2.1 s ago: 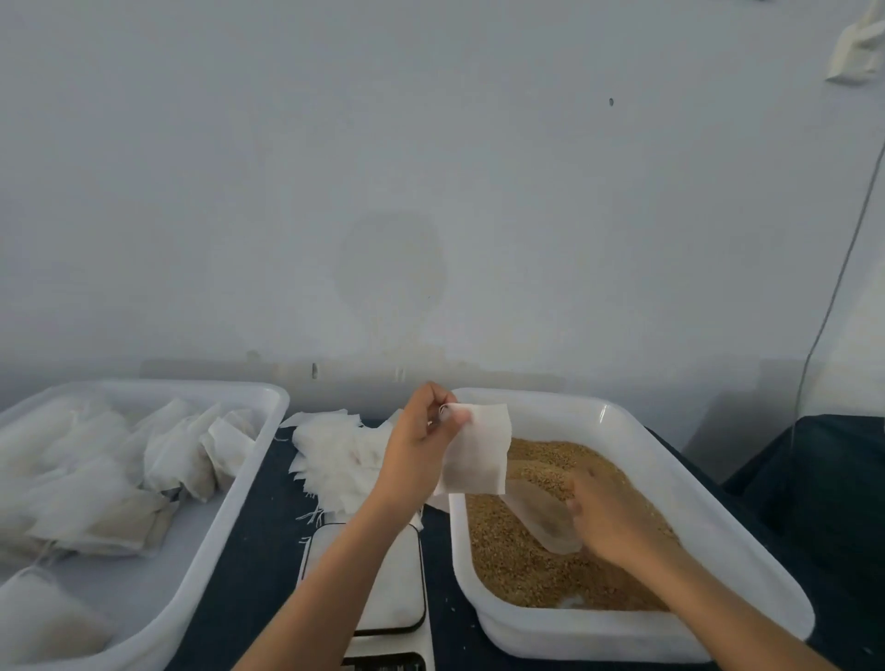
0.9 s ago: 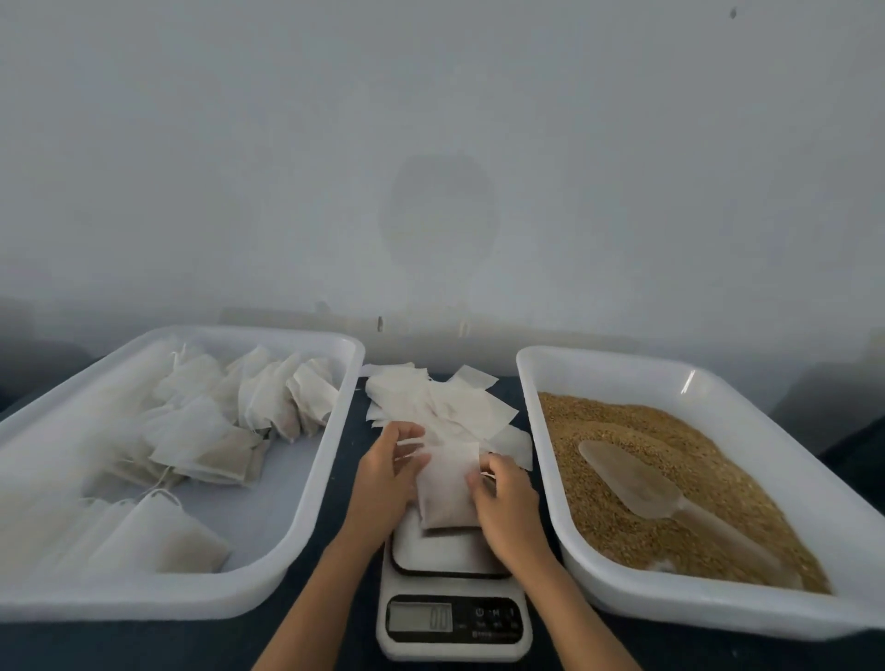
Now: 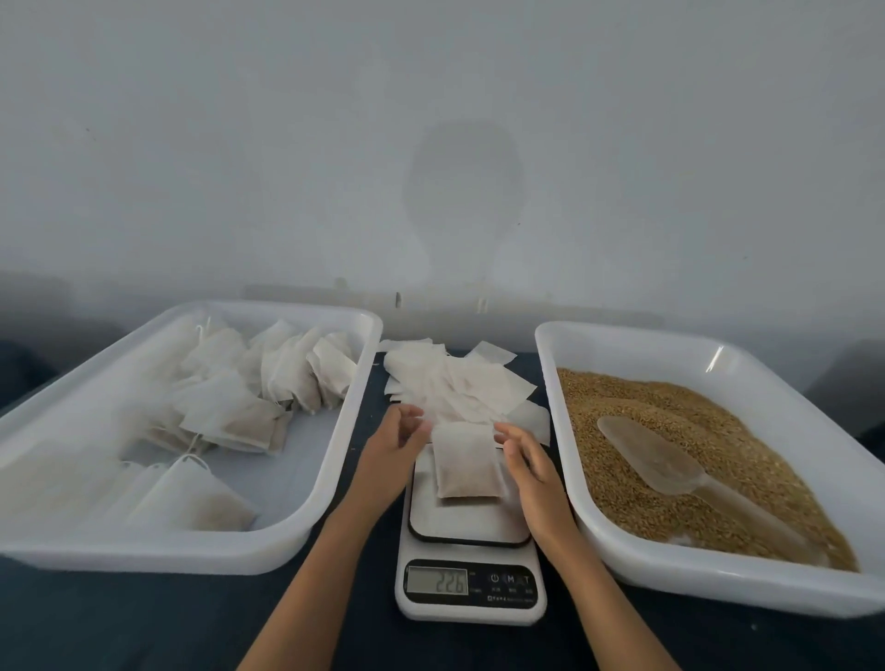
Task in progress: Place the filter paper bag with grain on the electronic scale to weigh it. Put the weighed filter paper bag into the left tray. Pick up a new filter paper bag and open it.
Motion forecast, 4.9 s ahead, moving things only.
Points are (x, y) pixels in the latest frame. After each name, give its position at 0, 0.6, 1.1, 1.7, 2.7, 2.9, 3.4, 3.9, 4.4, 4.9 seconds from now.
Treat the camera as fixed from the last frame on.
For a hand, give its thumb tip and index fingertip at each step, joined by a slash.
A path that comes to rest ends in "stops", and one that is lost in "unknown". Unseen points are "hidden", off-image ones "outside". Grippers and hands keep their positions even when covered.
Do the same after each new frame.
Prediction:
white filter paper bag: (466, 461) (427, 405) (231, 476) (209, 498) (244, 507) (244, 507) (244, 507) hidden hidden hidden
white filter paper bag: hidden hidden hidden hidden hidden (480, 354) (615, 362) (691, 444) (701, 468) (703, 471)
left hand: (426, 423)/(424, 414) (419, 395)/(412, 400) (223, 453)/(227, 449) (211, 509)/(197, 469) (289, 409)/(287, 409) (291, 385)/(288, 395) (580, 380)/(581, 381) (684, 418)/(683, 434) (682, 447)/(678, 456) (717, 450)/(692, 449)
right hand: (503, 442)/(488, 425) (459, 391)/(430, 378) (271, 429)/(234, 433) (246, 480)/(196, 468) (474, 381)/(474, 378) (494, 363)/(487, 368) (651, 350)/(649, 369) (675, 437)/(665, 442) (682, 435)/(693, 458) (700, 439)/(696, 463)

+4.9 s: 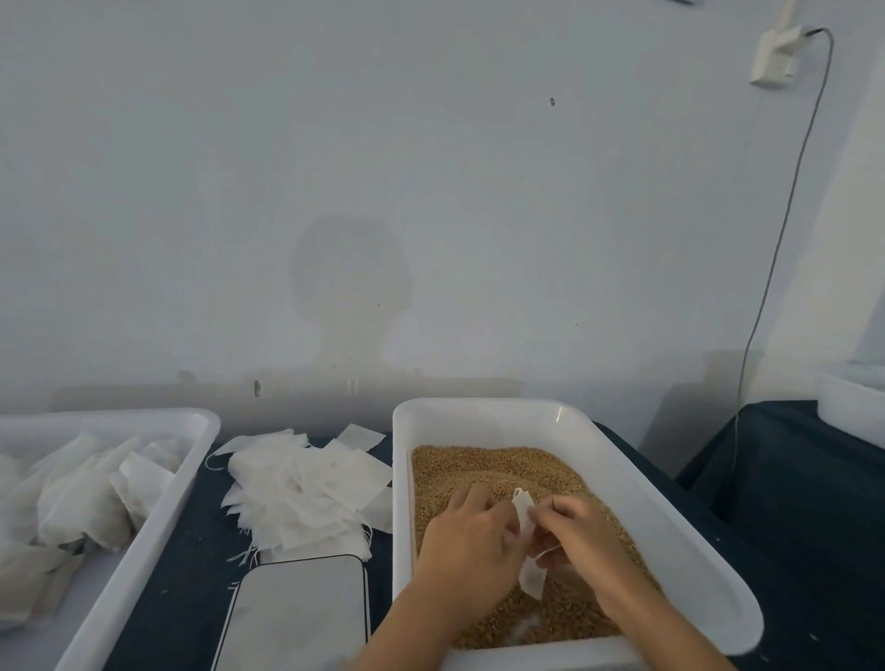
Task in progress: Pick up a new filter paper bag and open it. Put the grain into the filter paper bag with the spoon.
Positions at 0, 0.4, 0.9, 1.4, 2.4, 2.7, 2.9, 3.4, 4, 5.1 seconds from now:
clear plastic scoop: (525, 550) (526, 553) (588, 501) (533, 591) (598, 502) (592, 485) (588, 481) (588, 506) (549, 575) (522, 571)
white filter paper bag: (528, 545) (488, 547) (452, 466) (463, 476) (503, 531) (508, 538) (503, 549) (489, 549) (490, 525) (297, 572)
left hand: (533, 523)/(518, 523) (474, 493)/(481, 490) (464, 466)/(467, 462) (462, 481)/(475, 469) (509, 530)/(503, 527) (514, 532)/(505, 526) (516, 531)/(502, 526) (474, 507)/(481, 509) (471, 479)/(471, 482) (284, 545)/(264, 573)
right hand: (525, 512)/(524, 537) (537, 565)/(553, 526) (610, 485)/(588, 467) (556, 564)/(536, 576) (631, 488)/(620, 497) (617, 458)/(597, 458) (617, 453)/(593, 457) (610, 510)/(610, 505) (532, 560)/(514, 510) (293, 532)/(305, 531)

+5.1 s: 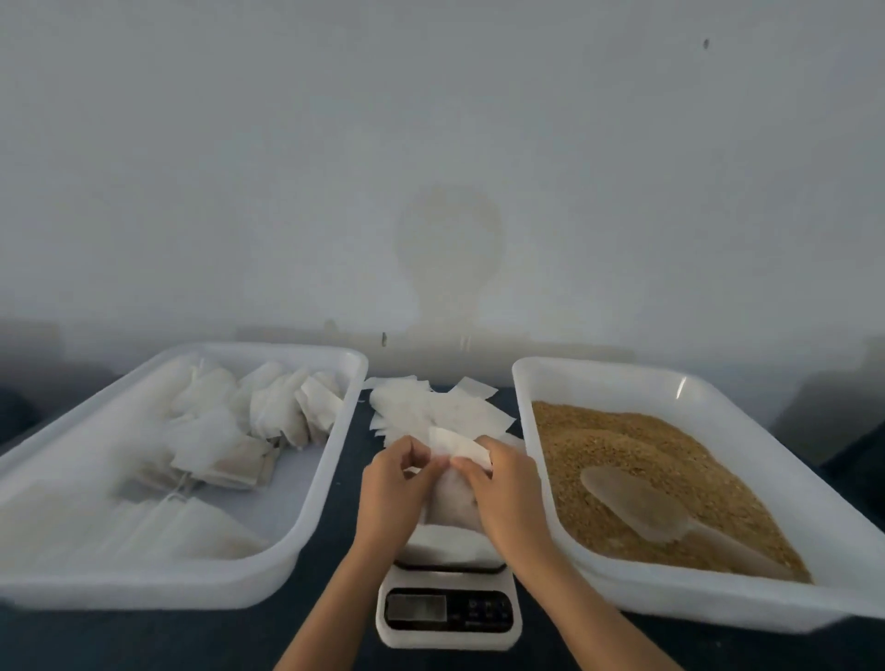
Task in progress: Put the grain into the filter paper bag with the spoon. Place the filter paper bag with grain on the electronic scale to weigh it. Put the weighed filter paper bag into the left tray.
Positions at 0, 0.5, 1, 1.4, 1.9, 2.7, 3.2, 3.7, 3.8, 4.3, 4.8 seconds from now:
white filter paper bag: (454, 480) (446, 493) (452, 497) (452, 497) (452, 496) (268, 464) (212, 523) (213, 513) (214, 503) (212, 536) (212, 536)
left hand: (444, 457)/(433, 474) (437, 473)/(426, 484) (375, 465)/(382, 463) (377, 471)/(384, 467) (452, 483)/(420, 441) (268, 438)/(250, 443) (228, 514)/(240, 489) (215, 542)/(218, 528) (233, 529)/(226, 503) (262, 440)/(254, 441) (258, 443)/(252, 447)
right hand: (453, 447)/(460, 449) (445, 468)/(453, 477) (491, 466)/(486, 453) (491, 469)/(482, 460) (483, 474)/(461, 466) (295, 426)/(248, 421) (264, 528)/(270, 536) (228, 552)/(248, 549) (242, 524)/(234, 543) (460, 417)/(469, 399) (489, 398)/(479, 408)

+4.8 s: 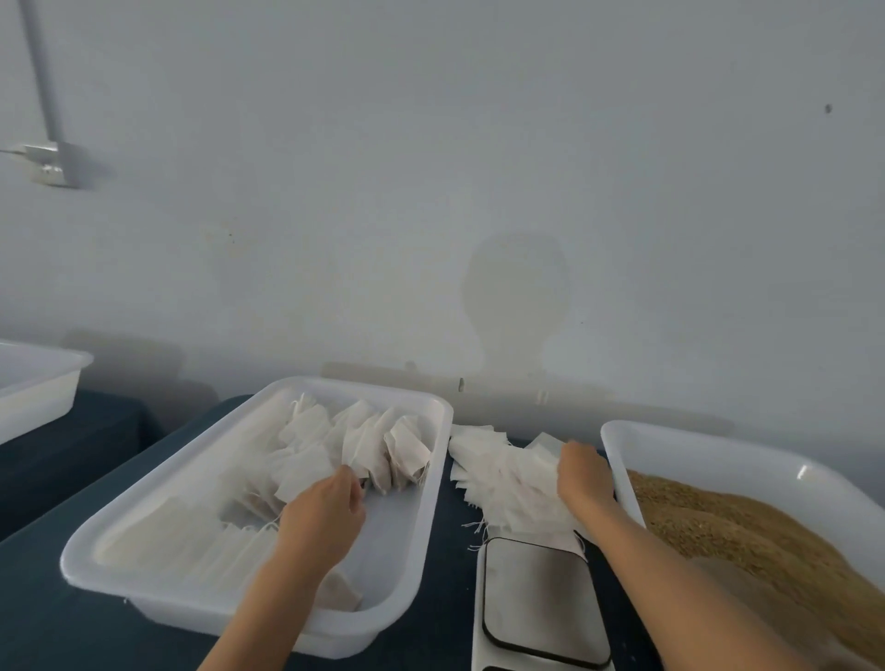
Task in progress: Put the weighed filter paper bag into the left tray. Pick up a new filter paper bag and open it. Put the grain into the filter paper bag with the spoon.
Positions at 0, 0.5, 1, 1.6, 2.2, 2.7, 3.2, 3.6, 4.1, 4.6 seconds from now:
clear plastic scoop: (781, 616) (781, 616) (781, 616) (781, 616) (781, 616) (783, 640) (857, 604) (861, 608) (864, 563) outside
white filter paper bag: (549, 451) (704, 482) (806, 564) (797, 589) (804, 617) (766, 558) (759, 565) (758, 558) (753, 572) (756, 595)
left hand: (357, 487)/(352, 491) (576, 477)/(587, 482) (837, 535)/(815, 576) (793, 545)/(805, 585) (764, 554)/(787, 576) (741, 543)/(738, 549) (725, 513)/(721, 521) (721, 514)/(716, 518) (722, 524)/(707, 504) (718, 518)/(710, 518)
right hand: (579, 465)/(568, 474) (736, 455)/(736, 478) (804, 543)/(802, 572) (789, 544)/(768, 566) (786, 559)/(801, 588) (771, 636)/(799, 612) outside/(853, 585) (884, 614)/outside outside outside

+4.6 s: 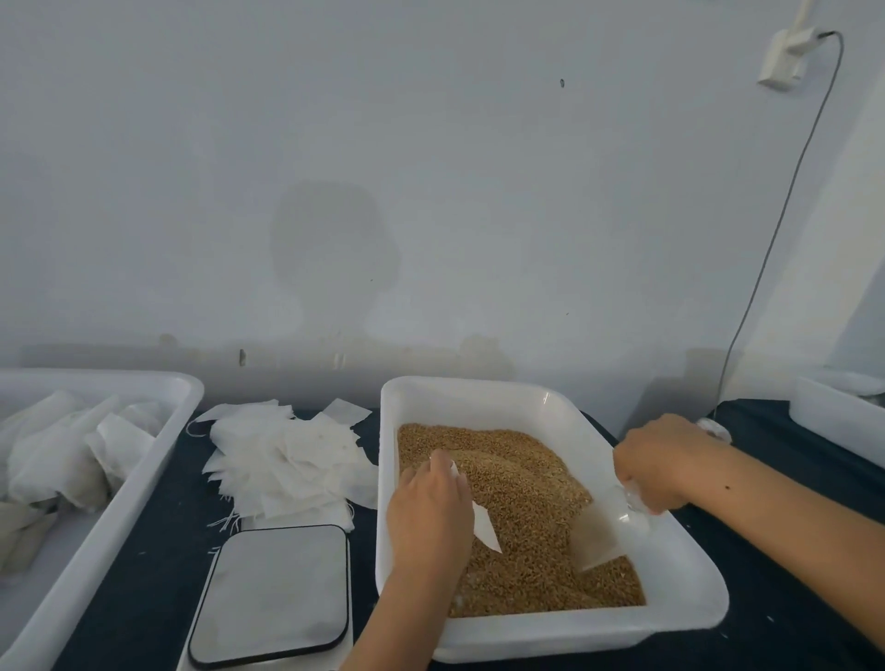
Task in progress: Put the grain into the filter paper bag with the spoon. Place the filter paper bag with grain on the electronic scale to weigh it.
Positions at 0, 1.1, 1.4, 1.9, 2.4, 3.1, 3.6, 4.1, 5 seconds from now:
clear plastic scoop: (622, 515) (577, 500) (570, 482) (558, 466) (567, 478) (526, 549) stops
white filter paper bag: (480, 522) (461, 511) (467, 505) (466, 511) (453, 515) (460, 476) (320, 466) (271, 543) (290, 547)
left hand: (453, 458)/(451, 459) (473, 481)/(471, 473) (484, 494)/(476, 479) (484, 499)/(474, 485) (457, 467)/(459, 469) (451, 440)/(449, 448) (318, 455)/(302, 442) (275, 526)/(239, 556) (181, 539)/(189, 533)
right hand: (645, 483)/(657, 492) (602, 513)/(592, 514) (600, 490)/(595, 494) (581, 462)/(561, 444) (587, 499)/(597, 502) (505, 481)/(501, 456) (335, 444)/(331, 465) (294, 512)/(295, 539) (341, 530)/(339, 506)

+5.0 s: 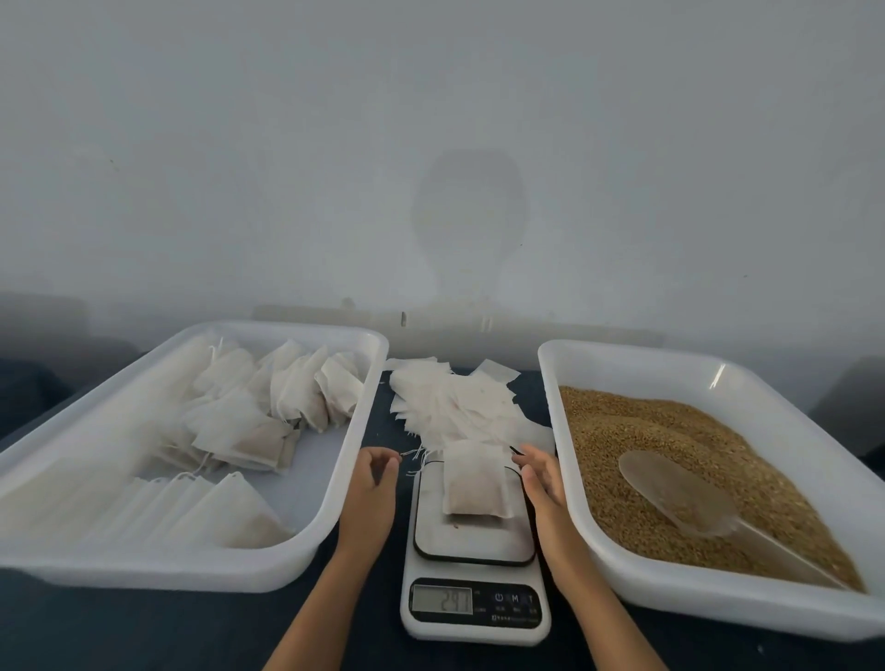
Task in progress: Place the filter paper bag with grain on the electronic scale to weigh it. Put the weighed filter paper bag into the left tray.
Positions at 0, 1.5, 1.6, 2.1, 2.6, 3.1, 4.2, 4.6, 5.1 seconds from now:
white filter paper bag: (476, 480) (468, 531) (496, 514) (704, 475) (717, 494) (697, 452) (673, 484) (710, 457) (545, 422)
left hand: (393, 460)/(398, 457) (482, 482)/(478, 447) (515, 462)/(518, 437) (678, 436)/(691, 428) (724, 475)/(683, 480) (734, 421)/(719, 425) (709, 447)/(706, 453) (685, 445)/(673, 427) (528, 389)/(524, 401)
right hand: (521, 472)/(515, 451) (482, 516)/(465, 503) (513, 497)/(498, 483) (737, 449)/(734, 433) (738, 453)/(735, 440) (724, 444)/(694, 440) (682, 492)/(684, 466) (718, 446)/(717, 437) (556, 396)/(557, 400)

